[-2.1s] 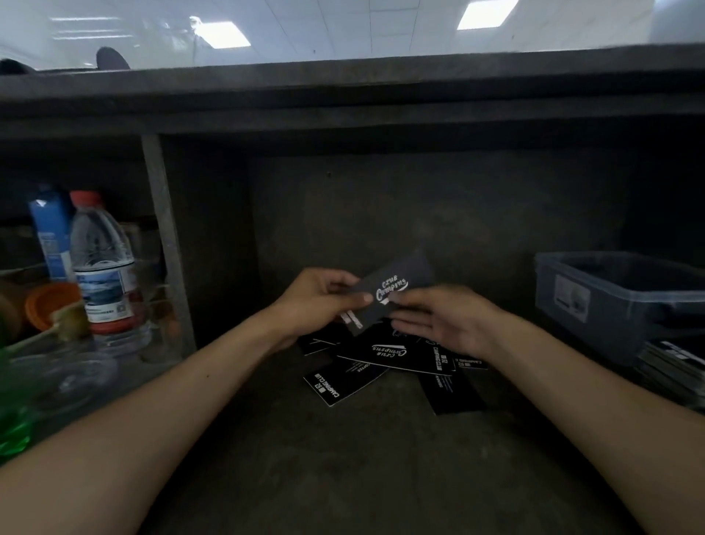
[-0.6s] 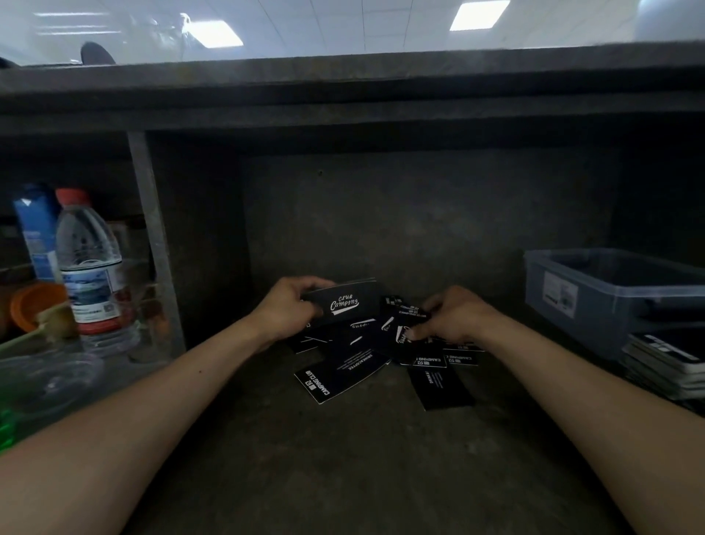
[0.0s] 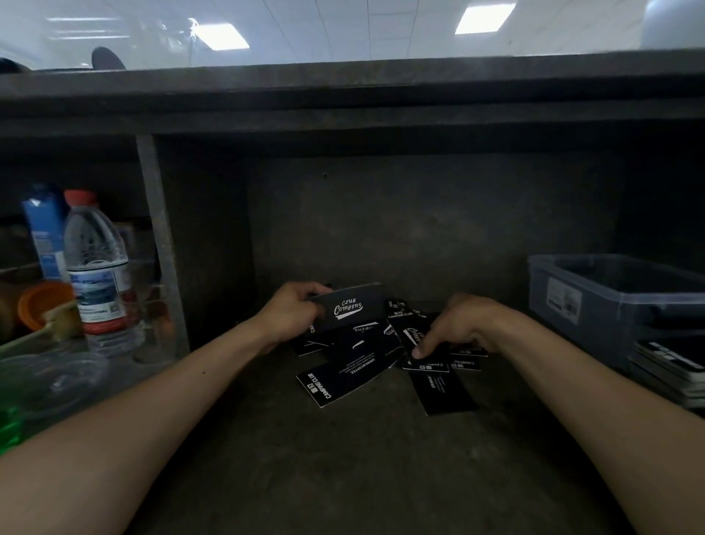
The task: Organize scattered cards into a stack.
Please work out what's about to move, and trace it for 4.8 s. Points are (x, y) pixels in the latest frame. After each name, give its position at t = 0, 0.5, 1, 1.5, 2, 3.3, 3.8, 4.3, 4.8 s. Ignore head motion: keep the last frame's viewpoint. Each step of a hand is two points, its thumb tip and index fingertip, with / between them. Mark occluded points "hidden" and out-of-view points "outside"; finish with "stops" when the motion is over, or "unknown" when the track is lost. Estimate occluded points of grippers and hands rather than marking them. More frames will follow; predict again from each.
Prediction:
stack of black cards: (347, 304) (347, 308) (348, 306) (355, 309) (335, 312) (358, 300) (356, 309) (343, 311) (350, 307)
black card: (419, 342) (399, 306) hidden hidden hidden hidden hidden hidden hidden
black card: hidden (396, 331) (411, 352) (443, 334) (382, 297) hidden hidden hidden hidden
black card: (349, 370) (349, 370) (349, 370) (349, 370) (349, 370) (371, 320) hidden hidden hidden
black card: hidden hidden hidden hidden hidden (391, 349) (383, 350) (395, 300) hidden
left hand: (326, 314)/(339, 299) (330, 307)/(337, 289) (320, 311)/(335, 296) (324, 313)/(343, 299) (343, 285)/(350, 293) (356, 291)/(355, 298) (324, 312)/(343, 299) (330, 303)/(349, 299) (326, 321)/(331, 282)
right hand: (417, 360)/(438, 331) (420, 301)/(411, 289) (397, 345)/(382, 323) (412, 322)/(410, 309) (410, 299)/(418, 286) (392, 308)/(394, 307) (383, 367)/(379, 330) (409, 297)/(423, 272) (389, 358)/(399, 326)

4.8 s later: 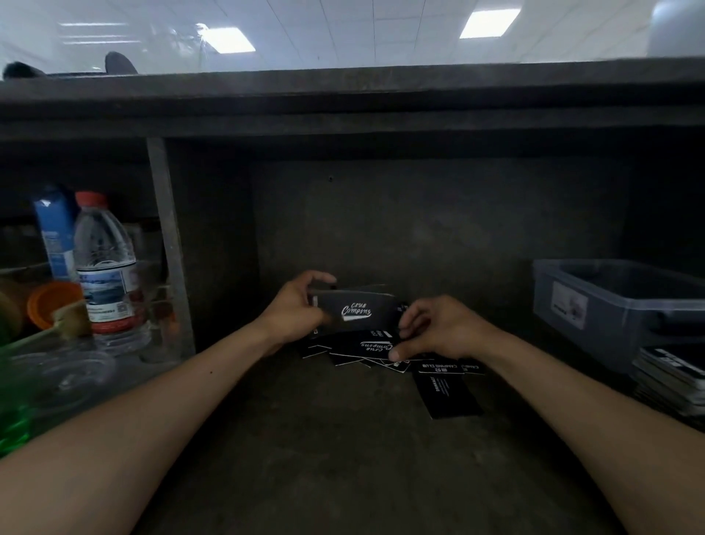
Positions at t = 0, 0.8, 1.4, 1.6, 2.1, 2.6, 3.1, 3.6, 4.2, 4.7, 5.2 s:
stack of black cards: (355, 310) (351, 313) (355, 309) (346, 308) (353, 309) (352, 311) (335, 317) (354, 314) (353, 313) (362, 316) (354, 314)
black card: (374, 346) (410, 293) (370, 307) hidden hidden hidden hidden hidden hidden hidden hidden
black card: hidden (388, 346) (388, 346) (386, 346) (379, 358) (386, 363) (376, 314) hidden hidden hidden hidden
black card: hidden hidden hidden hidden hidden hidden (430, 344) (442, 354) (435, 299) (426, 295) (398, 308)
left hand: (330, 323)/(336, 285) (327, 309)/(345, 293) (336, 314)/(347, 295) (314, 313)/(335, 295) (322, 308)/(335, 295) (319, 310)/(338, 298) (342, 285)/(353, 300) (335, 316)/(344, 299) (333, 316)/(344, 300) (336, 318)/(351, 298) (343, 314)/(357, 301)
right hand: (394, 361)/(403, 329) (417, 301)/(434, 258) (391, 322)/(409, 297) (385, 350)/(386, 340) (376, 373)/(377, 343) (382, 379)/(384, 325) (405, 311)/(419, 306) (411, 355)/(414, 327) (437, 303)/(435, 258) (438, 323)/(425, 259) (416, 295)/(429, 283)

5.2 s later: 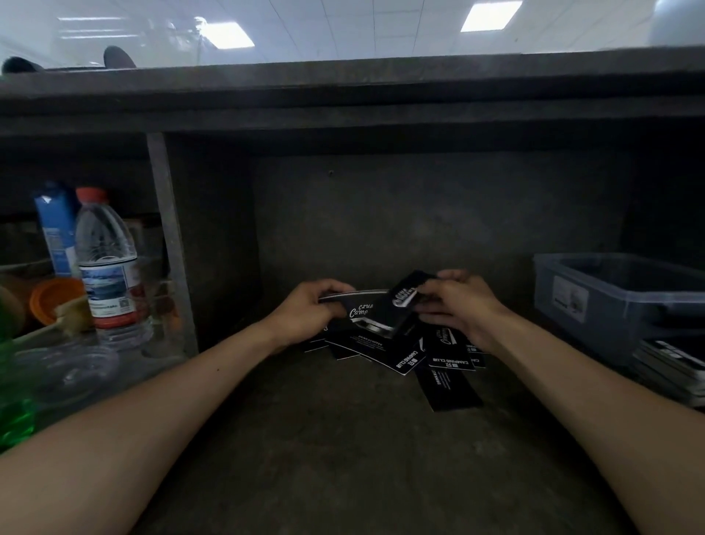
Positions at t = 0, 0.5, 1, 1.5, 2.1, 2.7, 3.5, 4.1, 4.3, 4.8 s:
black card: (399, 302) (352, 290) hidden hidden hidden hidden hidden hidden hidden hidden
black card: (381, 349) (383, 348) (389, 287) (400, 291) hidden hidden hidden hidden hidden hidden
black card: hidden hidden (429, 345) (429, 345) (431, 344) (397, 302) hidden hidden hidden hidden
black card: hidden hidden hidden (398, 339) (398, 339) (398, 339) (380, 340) (377, 310) hidden hidden
black card: hidden hidden hidden hidden hidden hidden hidden hidden (421, 323) (418, 281)
left hand: (344, 309)/(358, 295) (326, 308)/(340, 283) (326, 309)/(344, 286) (365, 315)/(357, 289) (337, 312)/(350, 290) (344, 281)/(353, 291) (335, 328)/(349, 293) (342, 308)/(352, 289) (327, 300)/(346, 287) (322, 298)/(345, 289)
right hand: (416, 289)/(430, 278) (375, 347)/(396, 323) (407, 297)/(401, 254) (417, 289)/(420, 280) (433, 342)/(458, 319) (423, 278)/(432, 285) (423, 349)/(405, 323) (407, 320)/(425, 299) (417, 343)/(434, 320) (418, 285)/(426, 270)

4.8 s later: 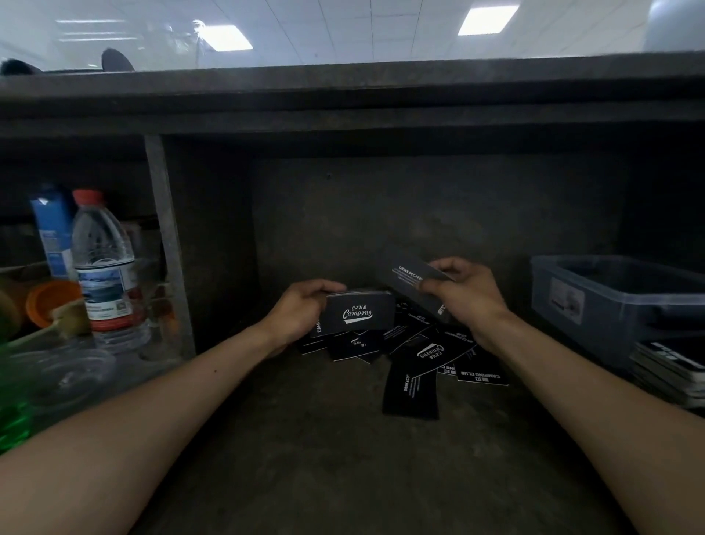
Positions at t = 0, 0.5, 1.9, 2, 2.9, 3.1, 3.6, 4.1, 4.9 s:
black card: (416, 283) (435, 293) (404, 314) (395, 310) hidden hidden hidden hidden hidden
black card: hidden hidden hidden hidden (373, 341) (375, 339) (430, 275) (404, 344) (397, 310)
left hand: (320, 301)/(343, 292) (326, 306)/(349, 294) (352, 299)/(359, 295) (361, 311)/(358, 296) (322, 307)/(348, 295) (319, 304)/(345, 292) (321, 305)/(347, 294) (326, 308)/(347, 292) (329, 306)/(356, 293)
right hand: (416, 287)/(424, 272) (431, 298)/(426, 295) (431, 305)/(421, 276) (418, 312)/(419, 288) (413, 347)/(419, 324) (418, 349)/(420, 318) (437, 266)/(446, 256) (417, 346)/(410, 322) (424, 320)/(419, 287)

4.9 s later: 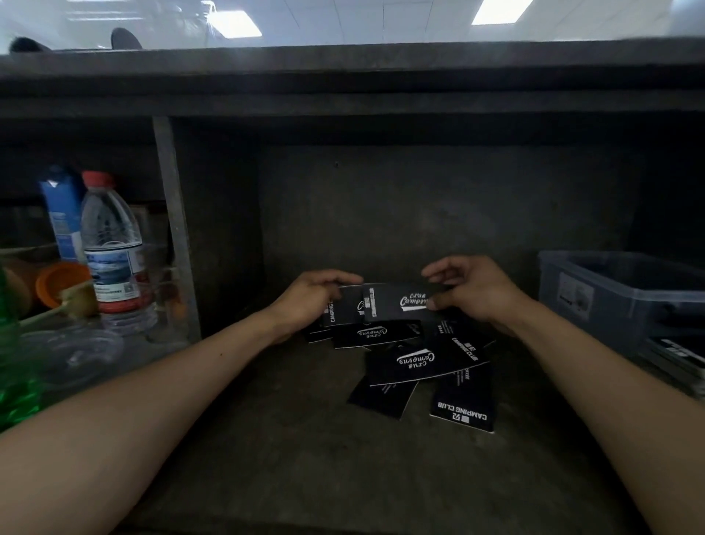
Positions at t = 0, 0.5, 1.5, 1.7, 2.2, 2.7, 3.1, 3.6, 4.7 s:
stack of black cards: (350, 306) (368, 311) (364, 299) (369, 304) (356, 301) (372, 306) (368, 305) (368, 304) (353, 298)
black card: (402, 301) (380, 291) hidden hidden hidden hidden hidden hidden hidden
black card: hidden hidden (405, 307) (383, 306) (389, 308) (451, 246) (415, 252) (435, 250) hidden
left hand: (334, 295)/(361, 282) (345, 309)/(349, 283) (347, 325)/(359, 285) (354, 333)/(359, 284) (350, 331)/(363, 283) (344, 321)/(359, 284) (337, 314)/(355, 285) (338, 316)/(357, 287) (330, 300)/(341, 280)
right hand: (429, 312)/(425, 279) (420, 317)/(423, 285) (416, 281)/(420, 281) (419, 300)/(417, 291) (406, 308)/(419, 299) (478, 245)/(483, 238) (433, 238)/(447, 219) (436, 242)/(438, 226) (385, 345)/(378, 320)

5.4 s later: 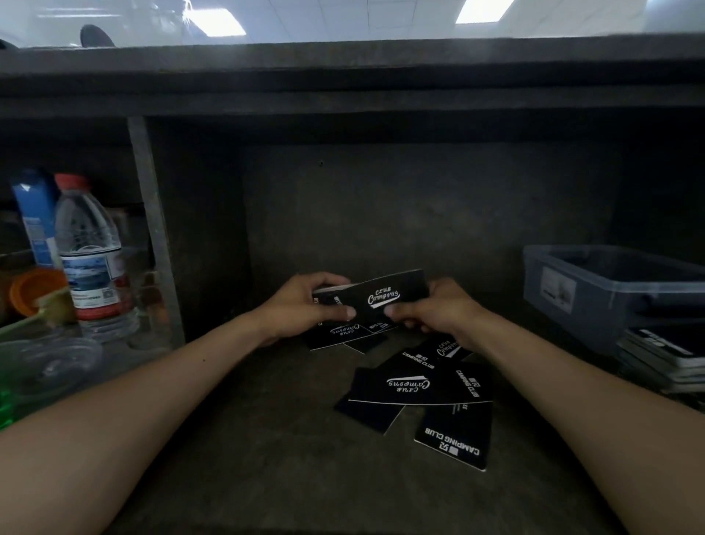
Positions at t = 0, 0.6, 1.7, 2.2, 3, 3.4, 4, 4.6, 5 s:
stack of black cards: (339, 302) (360, 303) (358, 305) (358, 305) (365, 306) (363, 307) (362, 302) (364, 308) (356, 299)
black card: (371, 409) (371, 409) (375, 380) (409, 284) (372, 307) hidden hidden hidden hidden
black card: (444, 351) (444, 351) (444, 351) (444, 351) (444, 351) (436, 348) (400, 333) hidden hidden
black card: (455, 431) (455, 431) (455, 431) (455, 431) (455, 431) (455, 431) (455, 431) (497, 441) (410, 391)
left hand: (350, 313)/(352, 283) (332, 310)/(347, 283) (327, 309)/(348, 286) (328, 309)/(349, 288) (333, 304)/(350, 288) (331, 304)/(351, 290) (360, 303)/(356, 288) (330, 317)/(354, 293) (323, 308)/(340, 274)
right hand: (387, 317)/(396, 306) (400, 395)/(369, 363) (393, 384)/(365, 352) (424, 270)/(406, 277) (449, 336)/(427, 321) (456, 360)/(430, 338) (426, 338)/(416, 310) (483, 408)/(446, 377) (422, 389)/(418, 359)

